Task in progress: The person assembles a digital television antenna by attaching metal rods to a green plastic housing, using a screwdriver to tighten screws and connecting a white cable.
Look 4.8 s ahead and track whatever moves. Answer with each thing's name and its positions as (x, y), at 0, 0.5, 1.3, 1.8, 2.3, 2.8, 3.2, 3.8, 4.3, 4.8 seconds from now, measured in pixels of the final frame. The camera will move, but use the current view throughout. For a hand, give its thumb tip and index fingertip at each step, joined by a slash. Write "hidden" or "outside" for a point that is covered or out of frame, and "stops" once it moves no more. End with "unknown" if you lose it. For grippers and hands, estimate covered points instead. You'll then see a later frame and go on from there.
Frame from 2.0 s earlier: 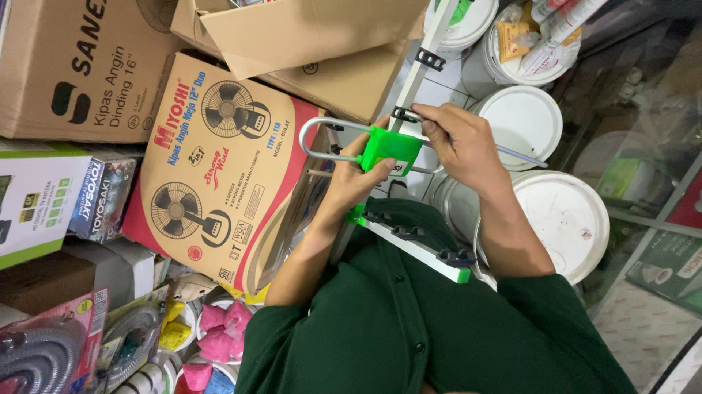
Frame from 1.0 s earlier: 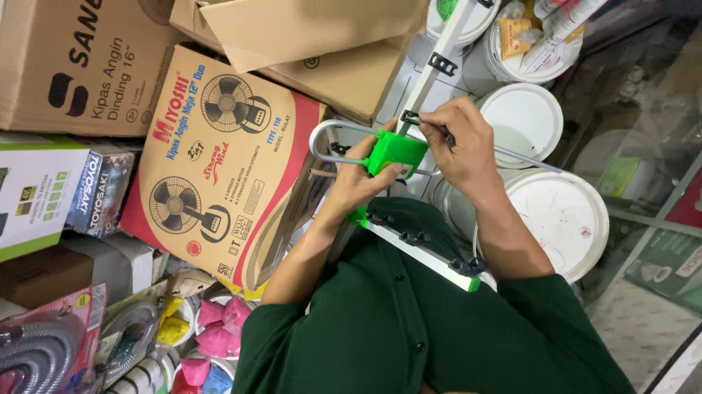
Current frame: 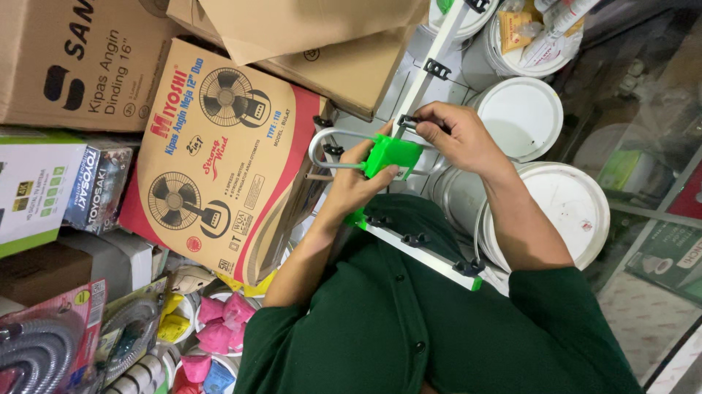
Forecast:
TV antenna with green housing: (393, 156) (395, 162) (394, 161) (381, 159) (392, 158) (384, 156) (384, 153) (385, 152) (358, 137) (363, 137)
straight aluminium rod: (450, 132) (436, 135) (462, 138) (445, 131) (418, 124) (398, 118) (394, 114) (392, 113) (372, 95) (371, 95)
left hand: (395, 170)/(391, 131) (396, 175)/(395, 133) (392, 166)/(389, 128) (380, 167)/(377, 127) (389, 165)/(388, 126) (379, 162)/(378, 125) (379, 159)/(379, 120) (380, 157)/(379, 121) (346, 142)/(355, 103) (353, 140)/(357, 103)
right hand: (417, 128)/(416, 123) (426, 137)/(418, 130) (434, 132)/(434, 130) (455, 140)/(456, 135) (434, 133)/(436, 132) (442, 132)/(437, 124) (438, 127)/(434, 119) (432, 125)/(429, 117) (542, 89)/(516, 78) (482, 108)/(477, 103)

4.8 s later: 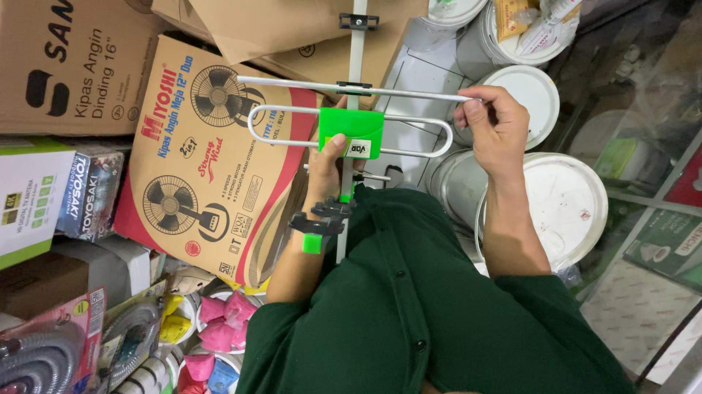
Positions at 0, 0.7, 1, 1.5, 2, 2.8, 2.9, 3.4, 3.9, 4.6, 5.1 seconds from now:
TV antenna with green housing: (351, 132) (358, 132) (358, 131) (370, 133) (376, 134) (377, 136) (379, 136) (380, 136) (377, 136) (356, 112) (354, 108)
straight aluminium rod: (358, 90) (360, 87) (360, 87) (350, 86) (351, 85) (358, 89) (360, 90) (362, 89) (359, 90) (350, 66) (346, 64)
left hand: (341, 136)/(345, 98) (352, 135)/(350, 97) (354, 134)/(350, 97) (366, 139)/(362, 98) (373, 140)/(368, 100) (373, 142)/(372, 104) (375, 142)/(374, 103) (375, 142)/(373, 103) (373, 142)/(373, 103) (349, 117)/(347, 78) (349, 110)/(346, 75)
right hand: (470, 100)/(465, 95) (473, 97)/(467, 94) (471, 96)/(466, 93) (462, 100)/(456, 98) (409, 105)/(408, 88) (427, 112)/(407, 91) (430, 114)/(407, 90) (410, 112)/(415, 95) (415, 109)/(410, 94) (530, 72)/(515, 46) (479, 86)/(464, 67)

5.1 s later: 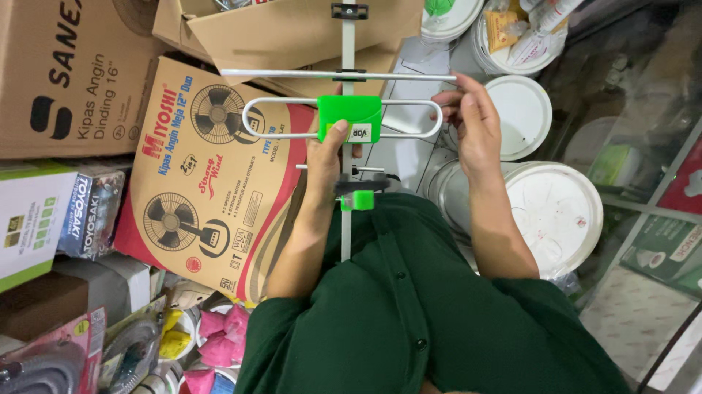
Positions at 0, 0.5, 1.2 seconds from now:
TV antenna with green housing: (349, 118) (354, 112) (302, 157)
straight aluminium rod: (340, 76) (343, 68) (298, 114)
left hand: (344, 120)/(341, 87) (351, 116)/(346, 85) (288, 165)/(303, 151)
right hand: (469, 95)/(454, 77) (450, 97)/(449, 67) (453, 75)/(445, 64)

